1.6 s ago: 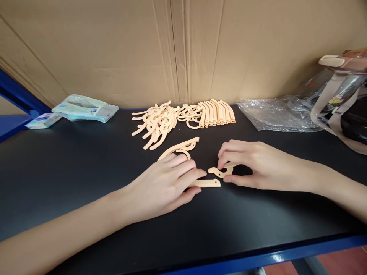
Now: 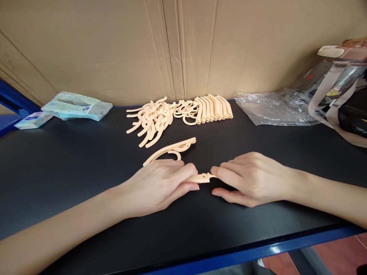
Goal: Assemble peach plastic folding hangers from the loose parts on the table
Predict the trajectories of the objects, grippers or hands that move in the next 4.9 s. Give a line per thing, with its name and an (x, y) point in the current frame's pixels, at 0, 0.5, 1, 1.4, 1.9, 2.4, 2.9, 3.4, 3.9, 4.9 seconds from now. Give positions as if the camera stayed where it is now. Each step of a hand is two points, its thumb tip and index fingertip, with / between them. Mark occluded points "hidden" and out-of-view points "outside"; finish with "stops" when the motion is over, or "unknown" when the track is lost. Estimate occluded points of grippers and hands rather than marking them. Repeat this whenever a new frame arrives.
peach folding hanger: (172, 162) (174, 163) (174, 161) (178, 171) (178, 173) (175, 168) (171, 166) (172, 165) (174, 164) (187, 169)
peach notched hanger extension: (212, 176) (212, 180) (219, 181) (221, 169) (260, 144) (266, 148) (236, 148) (204, 143) (194, 160) (201, 163)
left hand: (197, 183)/(188, 185) (198, 186)/(188, 189) (197, 185)/(198, 179) (187, 168)/(195, 173) (179, 159)/(188, 153) (175, 152)/(180, 146) (167, 149)/(174, 146) (168, 147)/(178, 142) (169, 146)/(178, 140) (183, 165)/(196, 169)
right hand: (216, 189)/(219, 178) (216, 191)/(219, 180) (213, 194)/(220, 177) (222, 170)/(226, 176) (216, 188)/(228, 182) (215, 176)/(222, 169) (215, 170)/(218, 162) (218, 165)/(215, 163) (214, 173)/(215, 170) (219, 164)/(204, 154)

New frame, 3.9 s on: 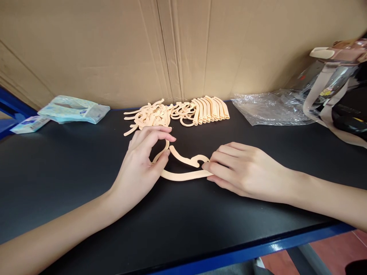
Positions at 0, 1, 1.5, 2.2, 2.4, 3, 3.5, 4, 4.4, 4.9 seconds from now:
peach folding hanger: (171, 167) (184, 170) (190, 182) (212, 184) (206, 180) (198, 168) (200, 167) (198, 170) (162, 171) (142, 150)
peach notched hanger extension: (192, 162) (198, 164) (198, 170) (219, 173) (206, 165) (195, 158) (197, 156) (195, 160) (159, 160) (139, 142)
left hand: (166, 149)/(175, 142) (179, 167)/(193, 171) (181, 175)/(200, 181) (189, 181)/(202, 180) (195, 188)/(202, 162) (197, 184)/(189, 152) (192, 182)/(193, 155) (191, 185)/(194, 159) (147, 180)/(157, 162) (130, 155)/(137, 143)
right hand: (211, 174)/(212, 171) (216, 165)/(201, 156) (215, 166)/(203, 162) (215, 152)/(210, 148) (210, 175)/(199, 157) (208, 188)/(195, 146) (212, 179)/(195, 147) (210, 187)/(194, 152) (211, 179)/(196, 154) (210, 178)/(196, 159)

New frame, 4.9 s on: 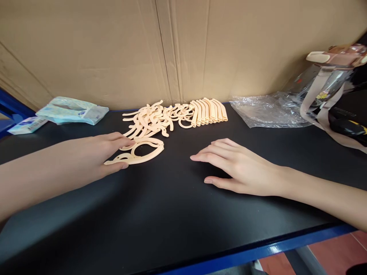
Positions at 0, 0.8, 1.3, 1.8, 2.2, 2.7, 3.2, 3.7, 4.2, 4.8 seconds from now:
peach folding hanger: (139, 151) (129, 152) stops
peach notched hanger extension: hidden hidden (156, 130) (179, 132) (204, 149) (198, 156) (197, 155) (198, 156) (199, 154) (202, 155)
peach notched hanger extension: hidden hidden hidden hidden hidden hidden (153, 129) (163, 124) (198, 158) (199, 160)
left hand: (127, 157)/(135, 144) (143, 136)/(146, 133) (142, 139)/(148, 133) (161, 153)/(173, 134) (178, 180)/(194, 159) (178, 174)/(188, 154) (157, 141)/(158, 137) (168, 153)/(169, 128) (186, 199)/(197, 161) (185, 188)/(195, 158)
right hand: (207, 180)/(193, 161) (207, 180)/(197, 168) (208, 180)/(198, 169) (206, 175)/(194, 157) (216, 153)/(231, 165) (214, 156)/(218, 163) (215, 157)/(219, 165) (218, 151)/(220, 158) (213, 153)/(211, 152) (211, 151)/(211, 150)

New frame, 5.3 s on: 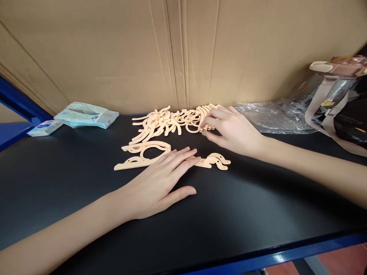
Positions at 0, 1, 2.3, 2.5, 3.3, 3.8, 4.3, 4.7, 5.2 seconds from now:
peach hanger hook: (193, 128) (200, 136) (203, 175) (203, 175) (203, 175) (203, 175) (203, 175) (203, 175) (204, 182)
long peach hanger arm: (229, 116) (229, 116) (229, 116) (229, 116) (226, 114) (226, 108) (213, 142) (211, 145) (204, 147)
long peach hanger arm: hidden hidden (230, 115) (230, 115) (229, 113) (228, 106) (214, 138) (212, 141) (210, 143)
left hand: (194, 190)/(201, 161) (188, 174)/(195, 153) (188, 174)/(196, 155) (187, 173)/(195, 155) (188, 174)/(195, 156) (188, 176)/(197, 156) (189, 175)/(195, 159) (189, 175)/(197, 161) (189, 172)/(196, 160)
right hand: (205, 131)/(203, 129) (211, 136)/(208, 140) (228, 113)/(230, 108) (225, 109)/(229, 106) (226, 118)/(226, 110) (231, 115)/(225, 103) (222, 147)/(214, 136) (220, 149)/(212, 138) (214, 167)/(205, 162)

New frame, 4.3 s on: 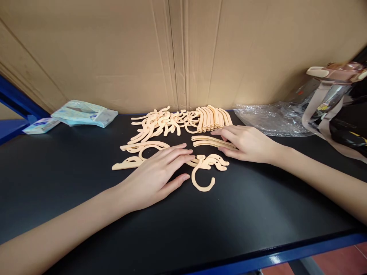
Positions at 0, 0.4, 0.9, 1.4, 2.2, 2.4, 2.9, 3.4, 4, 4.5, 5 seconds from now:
peach notched hanger extension: (205, 167) (205, 167) (201, 170) (209, 177) (226, 193) stops
peach hanger hook: (201, 176) (201, 176) (203, 183) (199, 188) (212, 169) (228, 142) (234, 135) (219, 138) (211, 142) (210, 139) (211, 139)
long peach hanger arm: (212, 144) (210, 146) (204, 148) (204, 148) (205, 150) (207, 141) (220, 186) (216, 183) (214, 182) (218, 187) (218, 188)
long peach hanger arm: (213, 139) (211, 143) (204, 143) stops
left hand: (188, 176)/(195, 160) (188, 176)/(196, 161) (188, 173)/(195, 161) (189, 174)/(195, 157) (188, 172)/(195, 154) (185, 169)/(193, 147) (181, 176)/(196, 175) (188, 178)/(198, 165) (190, 179)/(192, 170) (189, 180)/(185, 174) (190, 189)/(189, 184)
right hand: (221, 148)/(213, 137) (219, 150)/(211, 139) (213, 168)/(204, 163) (204, 185)/(189, 181) (226, 163)/(221, 166) (235, 136)/(234, 139) (232, 125)/(232, 129) (223, 138)/(224, 137) (218, 146)/(208, 148) (213, 156)/(205, 146) (213, 153)/(205, 151)

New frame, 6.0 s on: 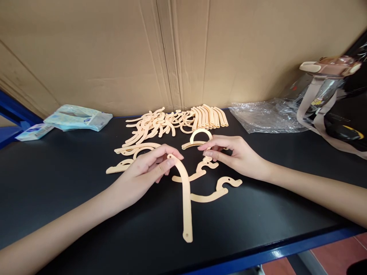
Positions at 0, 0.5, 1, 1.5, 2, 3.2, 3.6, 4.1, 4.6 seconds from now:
peach hanger hook: (204, 139) (203, 140) (203, 140) (202, 151) (200, 153) (200, 153) (203, 151) (204, 151) (209, 144)
long peach hanger arm: (186, 195) (159, 188) (178, 172) (167, 168) (168, 170) (165, 166) (163, 164) (162, 164) (156, 162)
left hand: (176, 157)/(182, 160) (175, 152)/(177, 166) (181, 177)/(180, 177) (188, 181)/(193, 176) (192, 185)/(197, 180) (189, 185)/(196, 183) (187, 182)/(196, 178) (187, 183)/(198, 176) (184, 171)/(192, 154)
right hand: (206, 154)/(198, 152) (206, 155)/(199, 154) (204, 158)/(199, 154) (204, 171)/(196, 165) (204, 175)/(196, 168) (201, 174)/(190, 165) (200, 176)/(196, 172) (199, 176)/(195, 172) (197, 178)/(187, 166)

